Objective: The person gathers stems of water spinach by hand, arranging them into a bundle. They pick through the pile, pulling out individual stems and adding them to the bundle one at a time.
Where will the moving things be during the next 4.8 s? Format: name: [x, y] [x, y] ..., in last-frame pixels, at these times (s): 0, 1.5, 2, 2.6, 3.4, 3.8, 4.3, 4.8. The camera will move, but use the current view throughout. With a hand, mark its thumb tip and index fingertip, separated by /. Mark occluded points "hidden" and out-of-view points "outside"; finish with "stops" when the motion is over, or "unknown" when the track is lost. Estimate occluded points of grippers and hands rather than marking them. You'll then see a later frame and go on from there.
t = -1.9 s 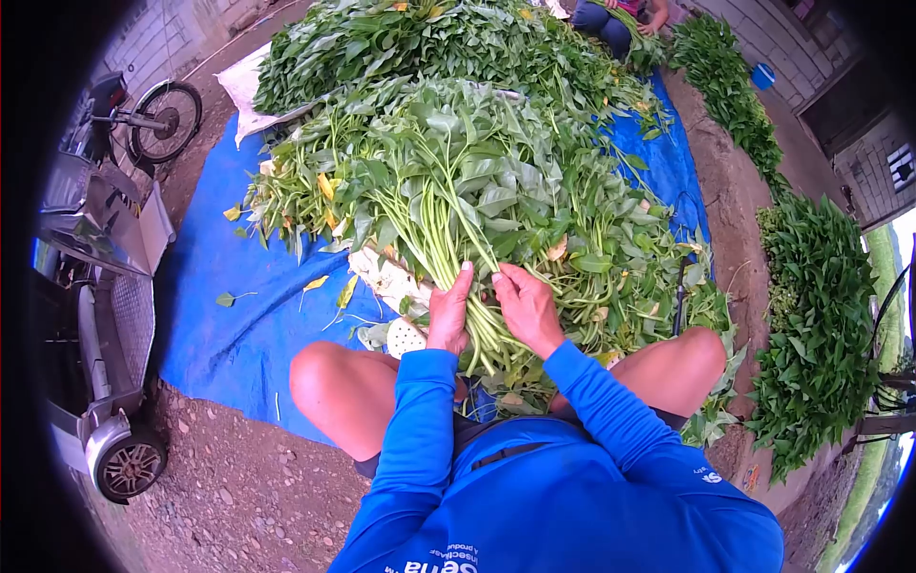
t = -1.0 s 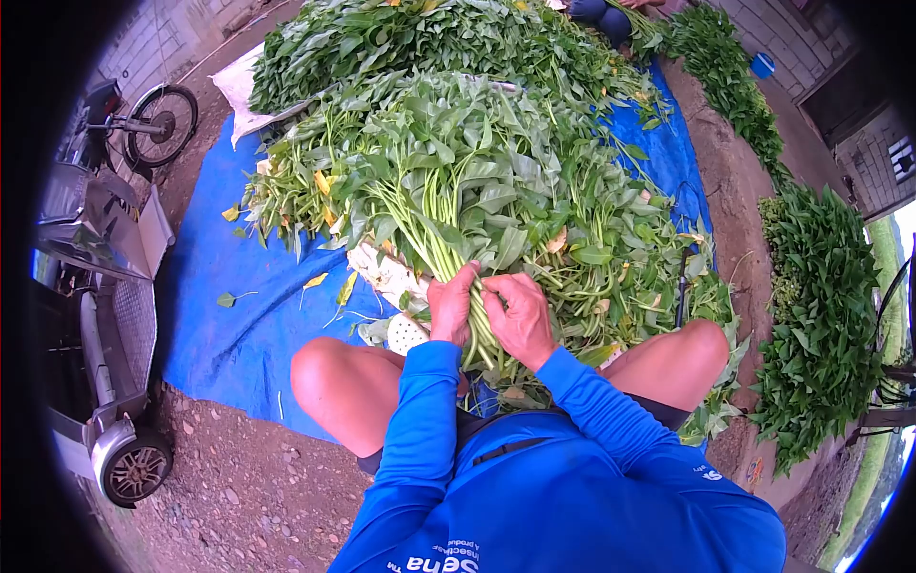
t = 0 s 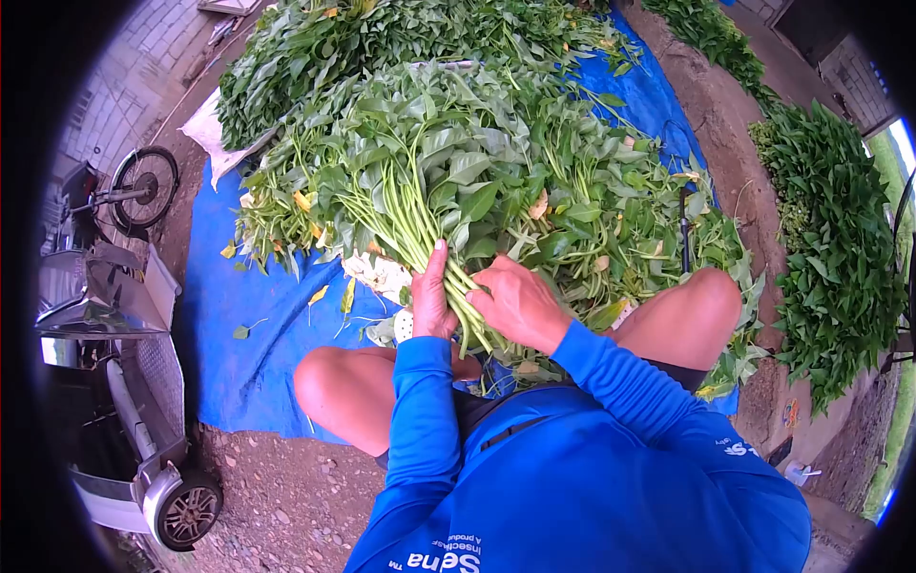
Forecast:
bundle of water spinach: [411, 222] [409, 235] [406, 228] [470, 177] [475, 209] [390, 170] [300, 202] [278, 202]
left hand: [441, 245]/[444, 242] [443, 252]/[458, 249] [442, 271]/[433, 257] [359, 227]/[383, 141] [455, 243]/[431, 200] [419, 210]/[419, 209] [327, 207]/[329, 211] [308, 211]/[312, 213]
right hand: [478, 295]/[484, 284] [481, 238]/[487, 229] [468, 273]/[471, 263] [573, 153]/[552, 99] [499, 226]/[477, 204] [468, 174]/[457, 154] [429, 320]/[421, 297] [406, 281]/[405, 261]

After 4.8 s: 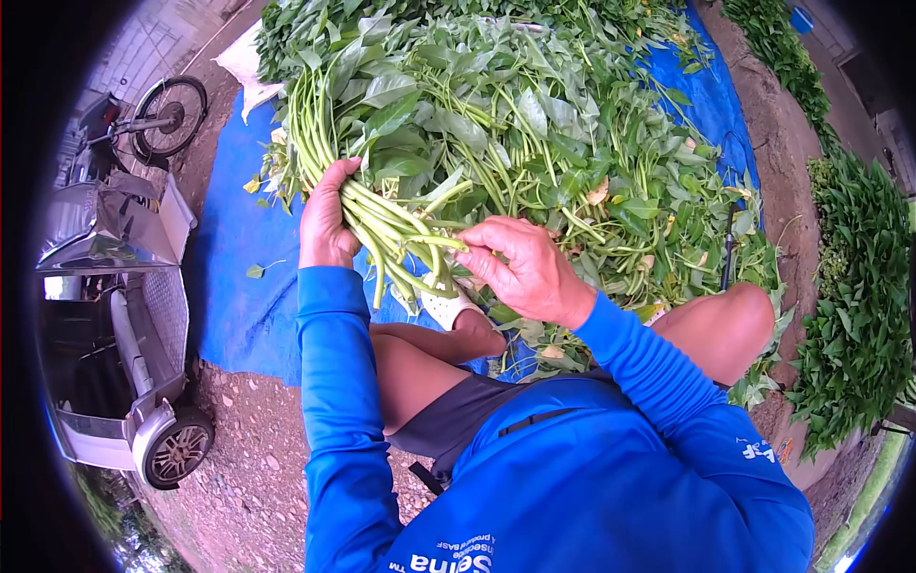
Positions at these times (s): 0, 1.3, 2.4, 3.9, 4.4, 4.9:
bundle of water spinach: [321, 143] [264, 161] [438, 185] [347, 191] [381, 170] [402, 169]
water spinach stem: hidden [473, 153] [453, 182] hidden hidden hidden
water spinach stem: hidden hidden hidden [473, 110] [562, 51] [567, 84]
left hand: [355, 158]/[359, 160] [296, 158]/[302, 161] [467, 199]/[479, 196] [398, 211]/[404, 210] [436, 203]/[428, 198] [463, 209]/[459, 205]
right hand: [468, 258]/[470, 235] [504, 198]/[510, 190] [504, 225]/[505, 220] [525, 155]/[526, 144] [619, 134]/[610, 121] [623, 162]/[623, 146]

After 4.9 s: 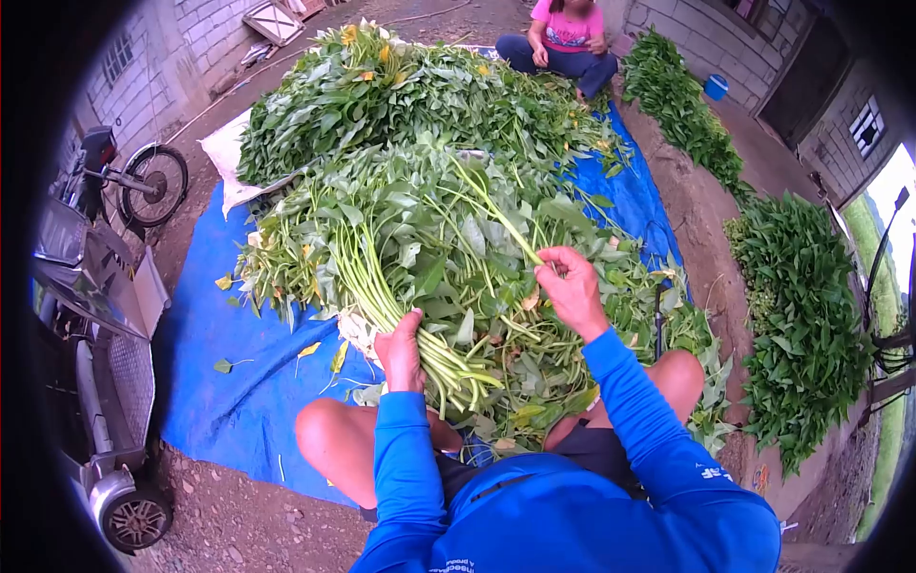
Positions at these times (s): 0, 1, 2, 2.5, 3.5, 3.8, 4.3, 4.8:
bundle of water spinach: [372, 282] [401, 302] [396, 297] [384, 294] [357, 280] [370, 276] [385, 276] [391, 284]
water spinach stem: [497, 212] [416, 286] hidden hidden hidden hidden hidden hidden
water spinach stem: hidden hidden hidden hidden [486, 270] [518, 235] [565, 224] [568, 190]
left hand: [420, 316]/[417, 313] [431, 318]/[440, 316] [429, 312]/[430, 313] [422, 312]/[418, 310] [396, 298]/[393, 301] [408, 299]/[402, 298] [421, 305]/[418, 308] [431, 315]/[424, 310]
right hand: [541, 268]/[541, 256] [461, 346]/[460, 337] [489, 387]/[499, 380] [504, 377]/[506, 371] [511, 320]/[514, 311] [552, 275]/[551, 267] [593, 255]/[594, 253] [616, 228]/[608, 235]

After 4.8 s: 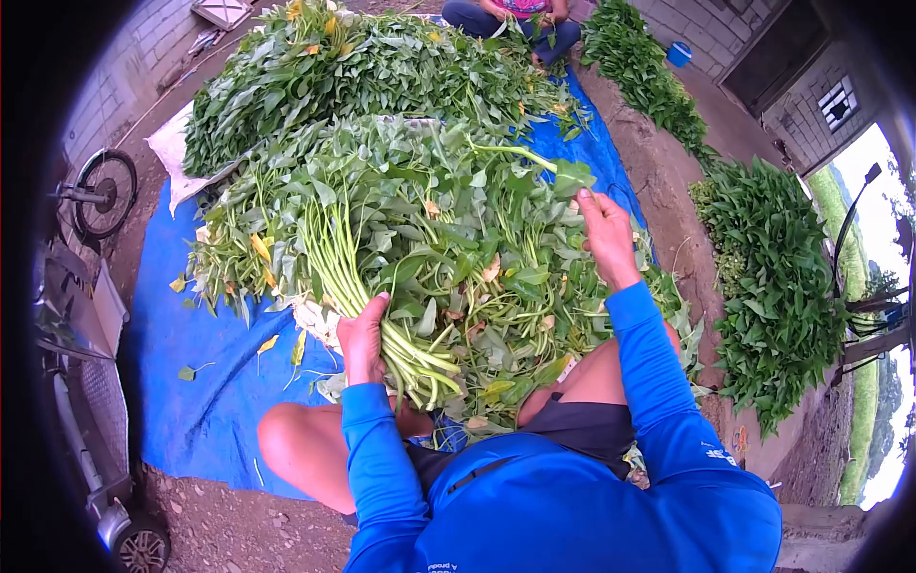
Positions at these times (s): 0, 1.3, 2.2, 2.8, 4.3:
bundle of water spinach: [339, 268] [366, 285] [350, 277] [362, 284] [349, 284]
water spinach stem: [527, 153] [395, 290] hidden hidden hidden
left hand: [384, 298]/[378, 293] [407, 303]/[403, 301] [385, 294]/[382, 290] [395, 298]/[392, 295] [392, 305]/[386, 298]
right hand: [581, 192]/[573, 200] [438, 340]/[437, 346] [513, 405]/[517, 395] [449, 326]/[444, 323] [420, 183]/[424, 176]

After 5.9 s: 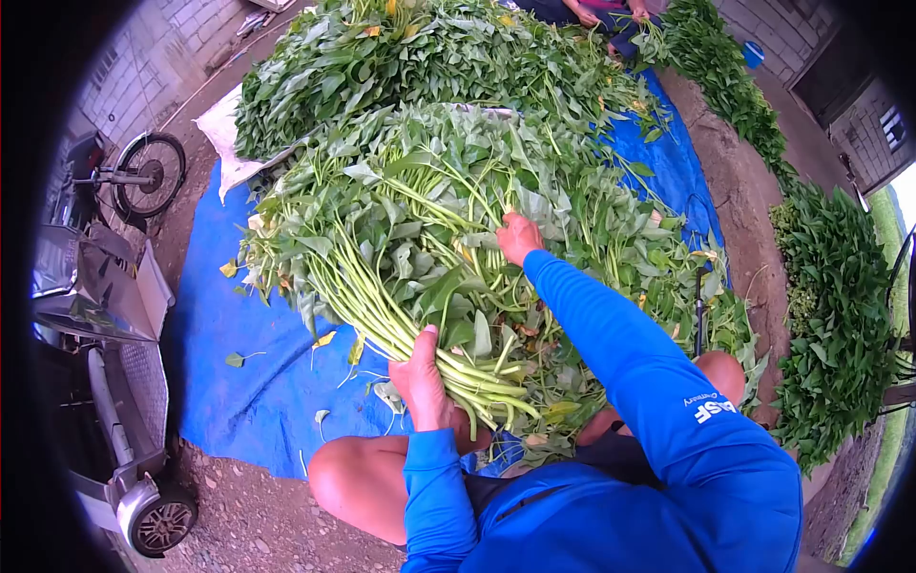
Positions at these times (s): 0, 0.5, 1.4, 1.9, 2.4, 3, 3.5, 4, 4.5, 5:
bundle of water spinach: [372, 304] [388, 293] [404, 298] [415, 308] [410, 311] [406, 315] [402, 311] [384, 304] [421, 280] [399, 280]
curved water spinach stem: [479, 198] [522, 170] [526, 242] [451, 296] [444, 331] hidden hidden hidden hidden hidden
handful of leafy water spinach: hidden hidden hidden hidden hidden hidden hidden [615, 259] [600, 270] [652, 231]
left hand: [428, 329]/[422, 321] [446, 322]/[430, 309] [462, 333]/[450, 319] [459, 328]/[466, 317] [453, 332]/[457, 329] [451, 332]/[449, 325] [441, 325]/[441, 321] [425, 319]/[427, 316] [462, 317]/[454, 312] [452, 311]/[444, 303]
right hand: [500, 229]/[502, 220] [533, 186]/[531, 182] [531, 237]/[524, 250] [462, 305]/[470, 309] [460, 344]/[457, 339] [518, 330]/[512, 323] [540, 402]/[537, 390] [616, 293]/[620, 292] [594, 310]/[619, 299] [673, 259]/[679, 239]

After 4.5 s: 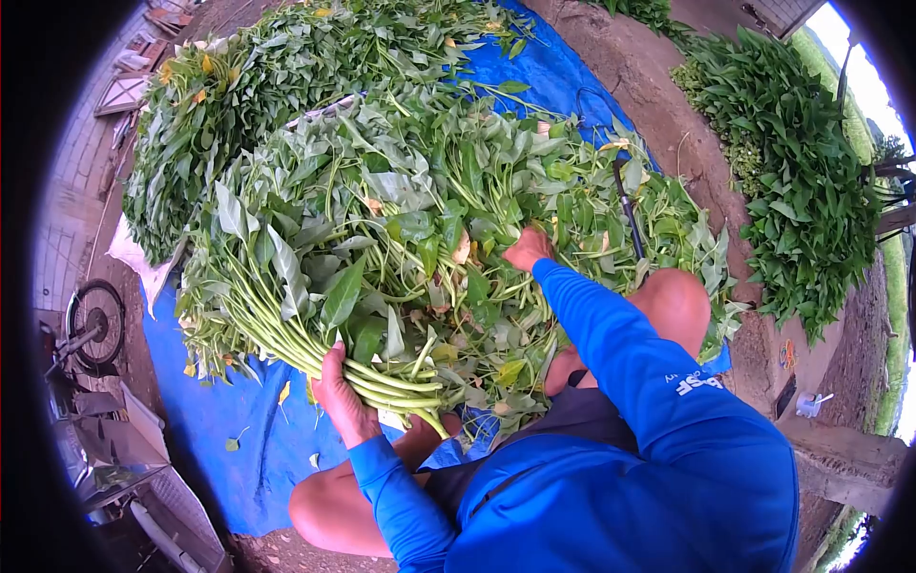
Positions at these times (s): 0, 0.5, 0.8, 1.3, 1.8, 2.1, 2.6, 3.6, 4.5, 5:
bundle of water spinach: [286, 329] [266, 341] [250, 374] [218, 431] [259, 365] [282, 338] [290, 338] [304, 348] [275, 347] [272, 352]
handful of leafy water spinach: [494, 212] [519, 153] [480, 67] [387, 316] [387, 316] hidden hidden hidden hidden hidden
long water spinach stem: hidden hidden hidden hidden [448, 205] [450, 186] [423, 37] [343, 362] hidden hidden
left hand: [336, 344]/[332, 341] [318, 347]/[315, 339] [293, 372]/[291, 362] [258, 427]/[248, 411] [301, 370]/[299, 358] [331, 355]/[326, 346] [346, 355]/[331, 341] [348, 350]/[353, 343] [321, 347]/[324, 340] [300, 362]/[311, 341]
right hand: [502, 257]/[529, 232] [553, 173]/[553, 148] [517, 81]/[507, 62] [470, 405]/[470, 387] [448, 225]/[457, 224] [446, 201]/[450, 195] [424, 94]/[430, 67] [417, 307]/[407, 285] [503, 419]/[509, 413] [486, 348]/[481, 339]

